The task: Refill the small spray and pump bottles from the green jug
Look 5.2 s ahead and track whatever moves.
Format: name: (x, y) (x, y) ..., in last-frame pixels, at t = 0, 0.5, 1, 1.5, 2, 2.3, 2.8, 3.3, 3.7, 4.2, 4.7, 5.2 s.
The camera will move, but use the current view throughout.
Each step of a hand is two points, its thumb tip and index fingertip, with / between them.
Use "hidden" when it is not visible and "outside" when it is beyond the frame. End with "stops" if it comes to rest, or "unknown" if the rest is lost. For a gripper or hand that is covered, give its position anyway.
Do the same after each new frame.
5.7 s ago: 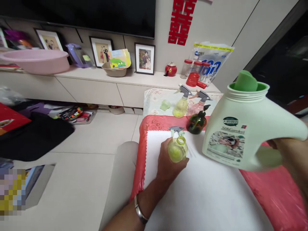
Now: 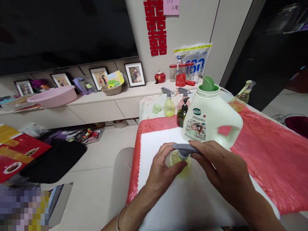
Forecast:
grey trigger spray head: (185, 150) (186, 150) (187, 152) (186, 154) (185, 153) (184, 152) (181, 153) (180, 154) (180, 152) (179, 149) (181, 147) (182, 147)
left hand: (186, 162)/(184, 149) (183, 157)/(183, 145) (183, 157)/(185, 149) (179, 153)/(180, 150) (178, 151)/(178, 150) (177, 151)/(176, 148) (178, 155)/(180, 151) (177, 157)/(181, 152) (184, 165)/(180, 150) (182, 165)/(175, 144) stops
right hand: (198, 152)/(191, 143) (192, 154)/(192, 140) (189, 154)/(182, 147) (187, 157)/(181, 151) (186, 157)/(184, 155) (180, 157)/(183, 156) (181, 159)/(187, 160) (182, 160)/(183, 157) (183, 162)/(178, 153) (184, 161)/(175, 148) (180, 161)/(174, 152) (180, 159)/(177, 150)

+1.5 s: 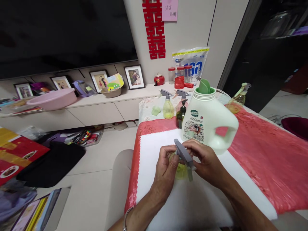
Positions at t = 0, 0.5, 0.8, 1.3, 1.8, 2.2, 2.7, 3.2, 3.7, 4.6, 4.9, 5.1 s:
round translucent yellow spray bottle: (180, 168) (179, 168) (179, 170) (180, 169) (179, 169) (178, 167) (177, 166) (177, 165) (176, 165) (181, 168) (187, 177) (187, 174)
grey trigger spray head: (184, 155) (183, 153) (182, 152) (180, 154) (178, 154) (178, 152) (177, 149) (179, 148) (180, 147) (181, 145) (187, 148) (186, 146)
left hand: (177, 153)/(179, 151) (176, 152)/(176, 150) (175, 152)/(175, 149) (176, 155)/(179, 151) (176, 158)/(179, 153) (182, 166)/(179, 150) (181, 165)/(174, 145) (182, 166)/(174, 145) (181, 164)/(173, 144) (191, 182)/(184, 154) (197, 192)/(196, 162) (198, 189)/(193, 155)
right hand: (185, 158)/(179, 152) (184, 158)/(182, 155) (179, 158)/(182, 156) (179, 159)/(185, 161) (180, 160)/(181, 158) (182, 162)/(177, 154) (182, 161)/(173, 149) (178, 162)/(173, 153) (178, 159)/(175, 151) (183, 157)/(175, 153) (190, 165)/(176, 162) (186, 163)/(175, 157)

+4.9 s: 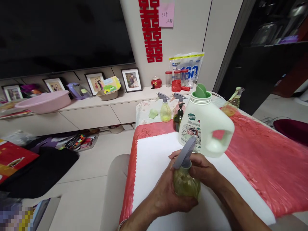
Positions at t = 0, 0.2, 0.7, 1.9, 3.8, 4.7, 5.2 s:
round translucent yellow spray bottle: (186, 183) (186, 180) (185, 175) (208, 162) (244, 115) stops
grey trigger spray head: (185, 153) (184, 151) (181, 147) (273, 133) (254, 100) stops
left hand: (196, 198)/(194, 167) (197, 195)/(191, 159) (195, 186)/(185, 157) (186, 165)/(187, 139) (168, 142)/(169, 142) (171, 124)/(170, 117) (184, 114)/(183, 111)
right hand: (189, 171)/(174, 167) (184, 168)/(173, 162) (180, 162)/(173, 158) (210, 188)/(214, 137) (260, 115)/(258, 117) (225, 141)/(219, 132) (225, 144)/(216, 132)

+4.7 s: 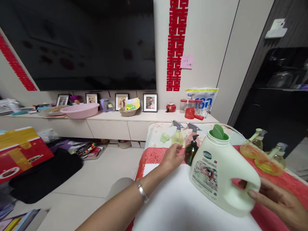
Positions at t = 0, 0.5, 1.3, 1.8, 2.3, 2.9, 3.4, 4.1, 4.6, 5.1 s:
dark green pump bottle: (191, 153) (191, 153) (190, 209) (188, 212) (188, 215) (190, 222) (188, 213) (186, 202) (195, 211) (196, 223)
black pump head with tube: (195, 139) (194, 139) (165, 174) (171, 174) (168, 172) (176, 178) (172, 171) (171, 168) (149, 151) (165, 155)
left hand: (184, 155)/(183, 147) (198, 146)/(197, 142) (175, 205)/(180, 184) (181, 197)/(183, 181) (176, 195)/(178, 179) (185, 197)/(182, 180) (184, 188)/(179, 176) (182, 180)/(174, 172) (154, 148)/(151, 148) (170, 157)/(165, 154)

